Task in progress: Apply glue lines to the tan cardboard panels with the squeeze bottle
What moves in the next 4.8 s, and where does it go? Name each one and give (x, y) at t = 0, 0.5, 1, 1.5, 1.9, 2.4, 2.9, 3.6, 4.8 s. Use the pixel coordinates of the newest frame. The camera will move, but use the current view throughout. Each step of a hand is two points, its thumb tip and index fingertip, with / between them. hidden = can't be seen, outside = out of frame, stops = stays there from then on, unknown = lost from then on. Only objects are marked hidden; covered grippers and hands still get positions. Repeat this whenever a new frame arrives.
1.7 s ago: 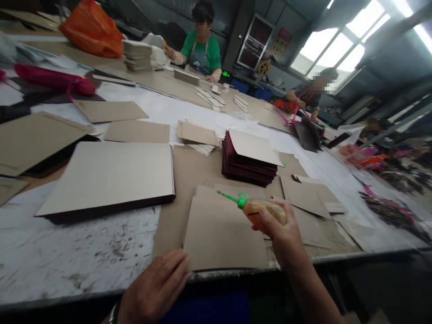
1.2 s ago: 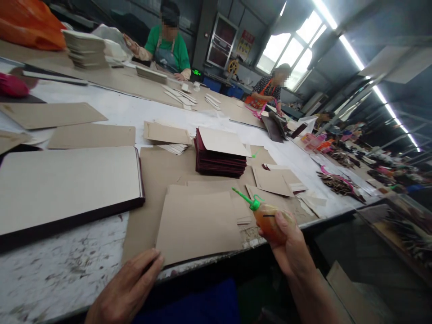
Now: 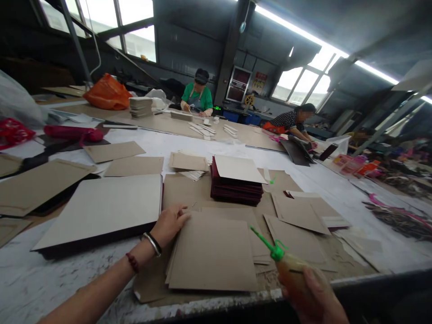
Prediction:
glue squeeze bottle with green nozzle: (252, 254) (223, 238) (215, 224) (217, 238) (216, 263) (220, 280) (243, 293) (302, 313) (291, 260)
left hand: (190, 215)/(190, 212) (161, 291)/(174, 281) (157, 288)/(172, 280) (156, 285)/(169, 281) (158, 285)/(168, 282) (160, 287)/(168, 283) (160, 289)/(170, 285) (164, 296)/(174, 286) (155, 299)/(170, 286)

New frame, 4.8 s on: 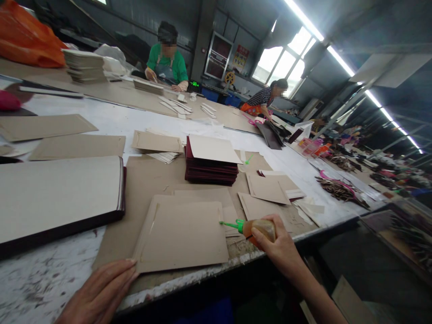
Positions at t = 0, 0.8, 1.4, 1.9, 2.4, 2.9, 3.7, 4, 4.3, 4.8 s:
glue squeeze bottle with green nozzle: (259, 230) (268, 260) (253, 219) (266, 255) (207, 273) (253, 280) (237, 256) (238, 258) (228, 266) (233, 264)
left hand: (117, 292)/(136, 274) (121, 299)/(140, 277) (119, 294)/(137, 274) (124, 289)/(139, 274) (123, 283)/(135, 275) (123, 283)/(135, 277) (155, 267)/(151, 283) (152, 261)/(154, 274) (152, 260)/(154, 270) (123, 267)/(129, 251)
right hand: (254, 227)/(261, 224) (264, 257)/(270, 253) (249, 216)/(257, 213) (261, 252)/(268, 245) (204, 272)/(213, 258) (247, 277)/(257, 270) (243, 247)/(246, 243) (243, 249)/(246, 244) (235, 254)/(232, 249) (239, 256)/(240, 250)

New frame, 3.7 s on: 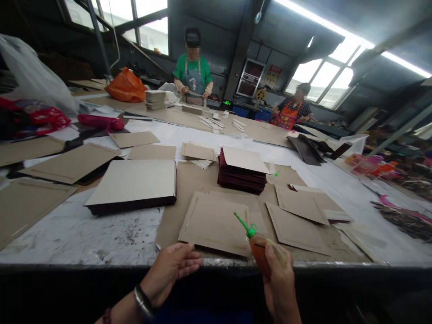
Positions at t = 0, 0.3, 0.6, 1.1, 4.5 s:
glue squeeze bottle with green nozzle: (263, 252) (264, 255) (254, 256) (258, 260) (235, 221)
tan cardboard panel: (217, 223) (217, 223) (214, 221) (215, 223) (133, 185)
left hand: (197, 240)/(194, 250) (194, 237)/(195, 246) (195, 236)/(196, 243) (178, 233)/(180, 226) (170, 243)/(171, 232)
right hand: (268, 242)/(272, 244) (269, 245)/(273, 246) (261, 247)/(258, 246) (265, 252)/(266, 251) (232, 215)/(242, 213)

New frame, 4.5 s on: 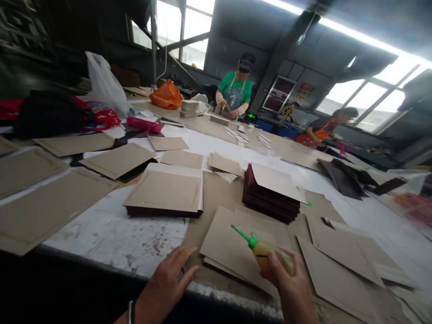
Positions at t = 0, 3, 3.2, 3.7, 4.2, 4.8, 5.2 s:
glue squeeze bottle with green nozzle: (269, 257) (337, 297) (337, 296) (341, 300) (345, 302) (367, 301) (376, 311)
tan cardboard panel: (242, 248) hidden (268, 270) (246, 248) hidden hidden hidden
stack of tan cardboard panels: (233, 268) (233, 268) (233, 268) (246, 255) (253, 251) (257, 245) (251, 266)
right hand: (268, 251)/(275, 249) (350, 287)/(336, 282) (349, 286)/(336, 282) (356, 291)/(340, 288) (363, 296)/(346, 292) (388, 295)/(360, 283) (403, 305)/(370, 289)

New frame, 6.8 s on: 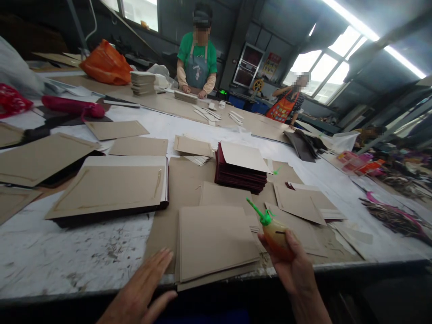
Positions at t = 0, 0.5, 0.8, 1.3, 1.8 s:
glue squeeze bottle with green nozzle: (276, 238) (268, 251) (259, 243) (228, 224) (228, 240)
left hand: (170, 289)/(172, 252) (182, 279)/(186, 248) (176, 278)/(183, 259) (172, 278)/(182, 267) unknown
right hand: (285, 229)/(279, 230) (277, 241)/(272, 239) (258, 240)/(264, 233) (221, 223)/(233, 216) (224, 239)/(235, 230)

